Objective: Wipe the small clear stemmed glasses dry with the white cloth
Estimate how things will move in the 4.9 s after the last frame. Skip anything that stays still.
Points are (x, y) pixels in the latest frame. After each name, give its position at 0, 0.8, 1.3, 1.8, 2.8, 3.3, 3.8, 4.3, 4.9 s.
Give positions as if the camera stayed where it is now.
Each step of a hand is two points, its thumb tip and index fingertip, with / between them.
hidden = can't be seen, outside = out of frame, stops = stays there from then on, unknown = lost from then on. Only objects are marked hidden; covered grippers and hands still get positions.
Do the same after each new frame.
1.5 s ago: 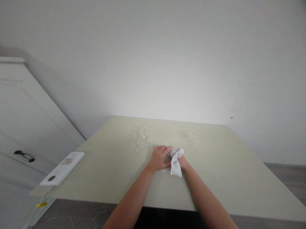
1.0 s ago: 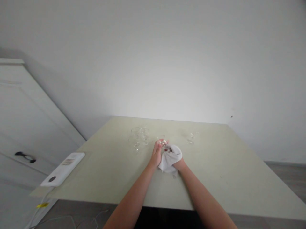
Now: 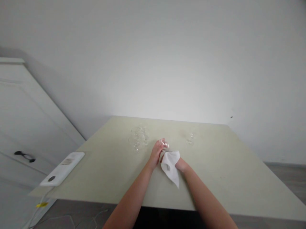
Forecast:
white cloth: (171, 165) (169, 162) (170, 163) (171, 159) hidden hidden hidden (177, 154) (172, 155)
small clear stemmed glass: (164, 146) (163, 146) (165, 147) (163, 145) (190, 142) (192, 142) stops
small clear stemmed glass: (136, 145) (136, 145) (136, 145) (136, 145) (136, 145) (136, 145) (136, 145) (136, 145) (152, 148)
left hand: (163, 144)/(165, 140) (164, 145)/(163, 139) (163, 146)/(166, 142) (161, 145)/(162, 139) (197, 146)/(189, 135) (202, 145)/(194, 138) (179, 147)/(171, 138) (143, 144)/(124, 141) (154, 149)/(148, 141)
right hand: (165, 156)/(163, 159) (165, 156)/(163, 154) (165, 155)/(162, 152) (169, 150)/(167, 150) unknown

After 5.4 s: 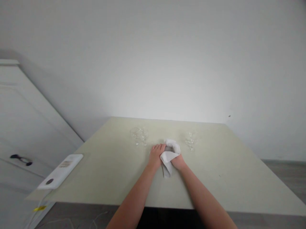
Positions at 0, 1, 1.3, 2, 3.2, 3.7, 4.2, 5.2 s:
white cloth: (169, 156) (172, 157) (166, 157) (170, 153) (172, 164) (172, 165) (172, 163) (170, 161)
left hand: (165, 152)/(166, 147) (163, 152)/(165, 148) (164, 152)/(165, 151) (162, 153)/(163, 150) (162, 155)/(165, 153) (162, 155)/(166, 153) (165, 149)/(160, 144) (163, 147)/(163, 142)
right hand: (166, 153)/(167, 145) (168, 151)/(166, 147) (165, 158)/(167, 149) (168, 154)/(166, 148) (166, 157)/(167, 159) (165, 158)/(166, 159) unknown

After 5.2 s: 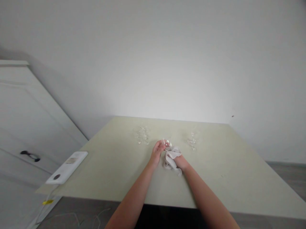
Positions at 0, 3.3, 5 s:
small clear stemmed glass: (166, 146) (196, 151) (196, 151)
small clear stemmed glass: (146, 139) (146, 139) (165, 152)
left hand: (165, 146)/(165, 141) (187, 148)/(179, 140) (163, 151)/(165, 148)

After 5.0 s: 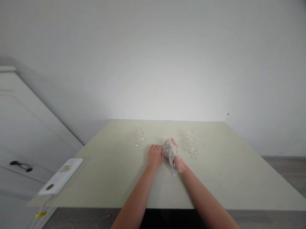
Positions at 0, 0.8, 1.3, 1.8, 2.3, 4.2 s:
white cloth: (171, 155) (172, 158) (172, 160) (170, 150) (173, 147) (165, 160)
small clear stemmed glass: (164, 153) (165, 154) (166, 151) (157, 149) (165, 152) (161, 153)
left hand: (161, 152)/(163, 149) (163, 151)/(166, 148) (164, 150)/(167, 144) (161, 148)/(157, 144) (172, 157)/(169, 153) (163, 151)/(164, 147)

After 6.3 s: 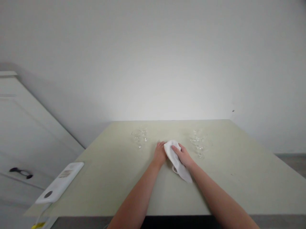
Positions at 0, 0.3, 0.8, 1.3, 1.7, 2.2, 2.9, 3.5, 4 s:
white cloth: (176, 160) (170, 153) (171, 156) (169, 156) (169, 158) (170, 157) (170, 155) (176, 158) (179, 162)
small clear stemmed glass: (166, 150) (165, 151) (166, 152) (166, 152) (166, 152) (166, 152) (166, 152) (170, 152) (172, 154)
right hand: (172, 148)/(172, 147) (169, 155)/(169, 145) (169, 155)/(170, 144) (168, 155)/(169, 145) (169, 153)/(171, 144) (170, 153)/(171, 145) (170, 155)/(170, 144) (172, 153)/(172, 146) (174, 154)/(177, 156)

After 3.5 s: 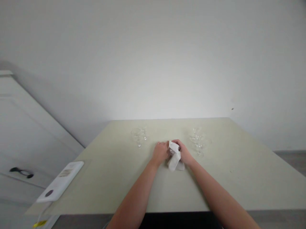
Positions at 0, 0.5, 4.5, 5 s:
small clear stemmed glass: (169, 151) (171, 152) (168, 142) (165, 140)
left hand: (168, 149)/(169, 146) (169, 150)/(171, 148) (170, 140)/(169, 137) (168, 140)/(162, 133)
right hand: (171, 152)/(171, 144) (173, 152)/(177, 154) unknown

